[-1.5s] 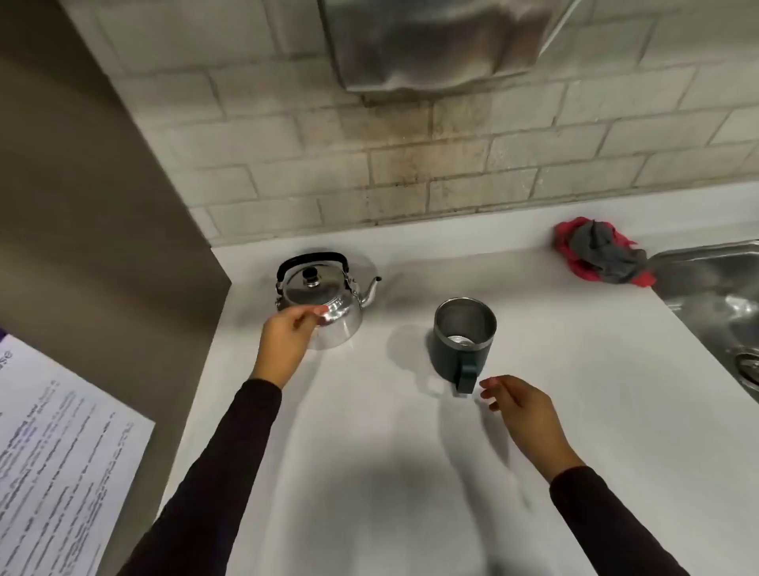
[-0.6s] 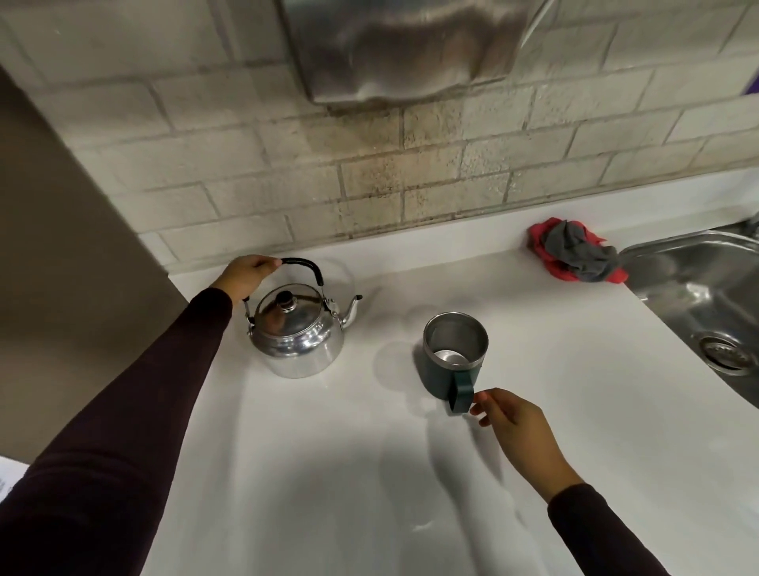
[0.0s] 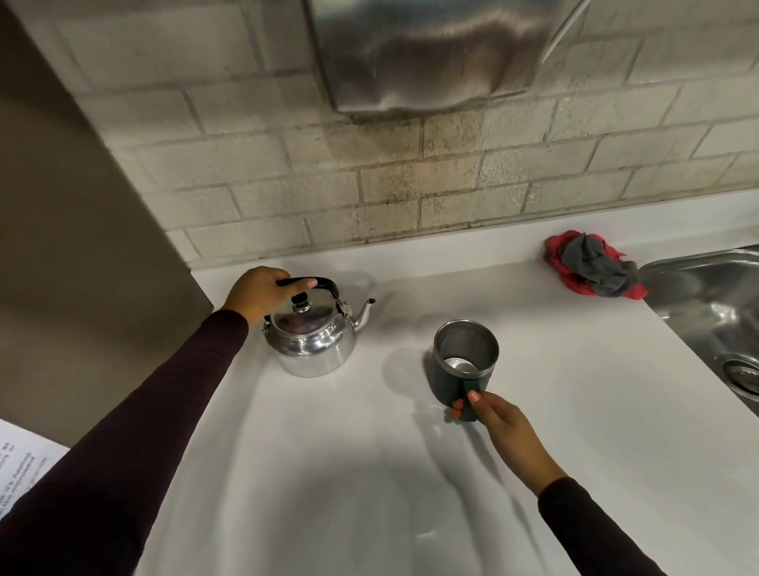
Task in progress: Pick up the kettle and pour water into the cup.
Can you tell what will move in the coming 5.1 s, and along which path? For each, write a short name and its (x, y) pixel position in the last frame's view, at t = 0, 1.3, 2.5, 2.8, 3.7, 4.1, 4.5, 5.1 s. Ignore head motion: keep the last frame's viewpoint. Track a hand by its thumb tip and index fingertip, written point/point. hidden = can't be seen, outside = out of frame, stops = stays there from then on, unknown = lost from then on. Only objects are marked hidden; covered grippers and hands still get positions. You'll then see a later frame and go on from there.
silver kettle with black handle: (310, 331) (346, 348) (353, 364) (359, 358) (358, 357) (356, 355) (361, 352) (362, 351)
left hand: (315, 281)/(287, 305) (371, 259)/(338, 273) (403, 271)/(350, 284) (409, 270)/(352, 280) (408, 269)/(357, 280) (408, 267)/(350, 275) (415, 264)/(355, 271) (418, 264)/(355, 270)

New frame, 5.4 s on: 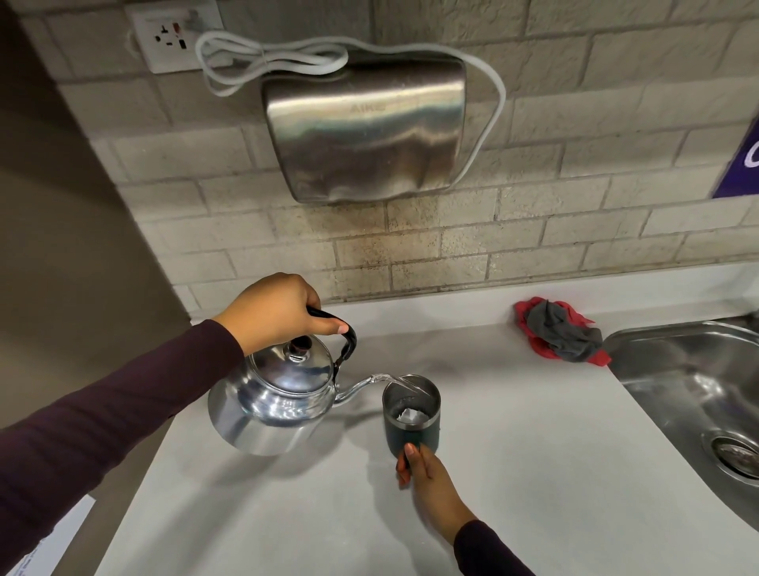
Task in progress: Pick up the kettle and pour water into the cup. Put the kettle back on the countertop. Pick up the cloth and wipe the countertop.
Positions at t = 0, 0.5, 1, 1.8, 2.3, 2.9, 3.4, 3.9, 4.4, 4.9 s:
silver kettle with black handle: (277, 392) (286, 417) (241, 434) (258, 391) (277, 369) (290, 371) (282, 368) stops
left hand: (347, 326)/(300, 328) (315, 338)/(268, 351) (256, 360)/(202, 376) (277, 324)/(246, 342) (290, 314)/(263, 325) (274, 322)/(276, 326) (298, 446)/(309, 439) (409, 545)/(425, 557) (507, 493)/(532, 495) (528, 472)/(558, 465)
right hand: (407, 442)/(399, 470) (409, 444)/(399, 467) (433, 480)/(419, 485) (383, 480)/(369, 491) (376, 479)/(356, 489) (389, 482)/(374, 490) (413, 502)/(396, 512) (512, 550)/(497, 558) (616, 370)/(609, 378) (557, 329)/(557, 326)

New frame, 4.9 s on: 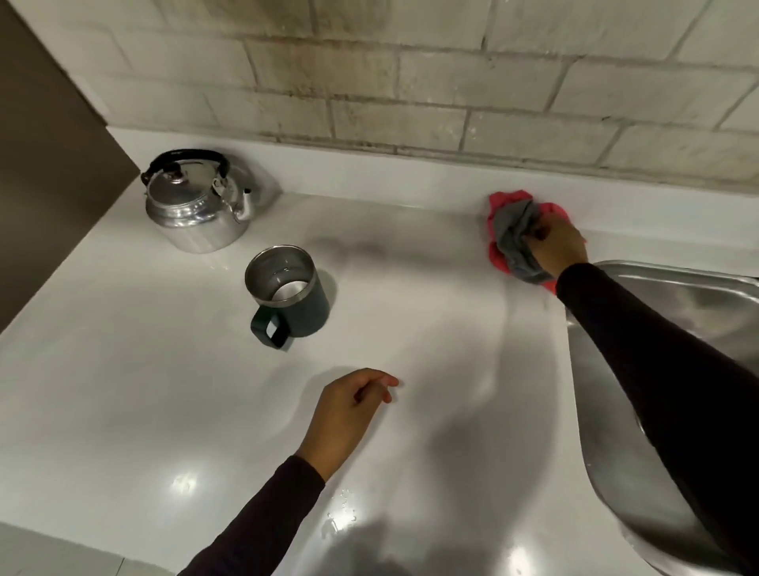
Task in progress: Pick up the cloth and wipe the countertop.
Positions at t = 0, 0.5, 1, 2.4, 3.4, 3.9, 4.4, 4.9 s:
dark green steel mug: (288, 292) (288, 292) (288, 292) (238, 273) (184, 258) (158, 255) (184, 276) (261, 294)
gray cloth: (519, 239) (497, 241) (369, 402) (349, 289) (278, 323) (308, 275) (298, 389) (341, 372)
left hand: (379, 380)/(403, 385) (344, 386)/(364, 394) (240, 353)/(249, 356) (218, 296)/(204, 323) (162, 279)/(146, 310) (134, 279)/(109, 312) (156, 300)/(139, 332) (240, 319)/(227, 342)
right hand: (525, 238)/(531, 234) (536, 212)/(536, 217) (371, 390)/(402, 360) (320, 283)/(312, 262) (234, 331)/(226, 307) (277, 278)/(273, 258) (282, 407)/(255, 390) (362, 366)/(339, 365)

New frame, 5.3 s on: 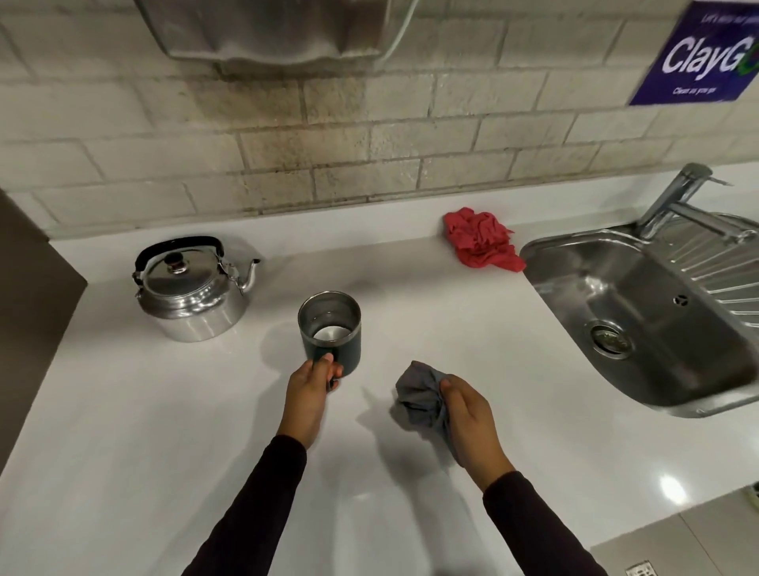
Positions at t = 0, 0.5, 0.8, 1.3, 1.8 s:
gray cloth: (425, 400) (434, 402) (464, 384) (496, 224) (480, 234)
left hand: (328, 355)/(330, 376) (311, 387)/(320, 397) (365, 394)/(374, 419) (416, 359)/(432, 376) (407, 367)/(424, 384)
right hand: (442, 381)/(421, 389) (450, 380)/(427, 389) (486, 355)/(468, 369) (504, 205)/(500, 222) (468, 260)/(460, 249)

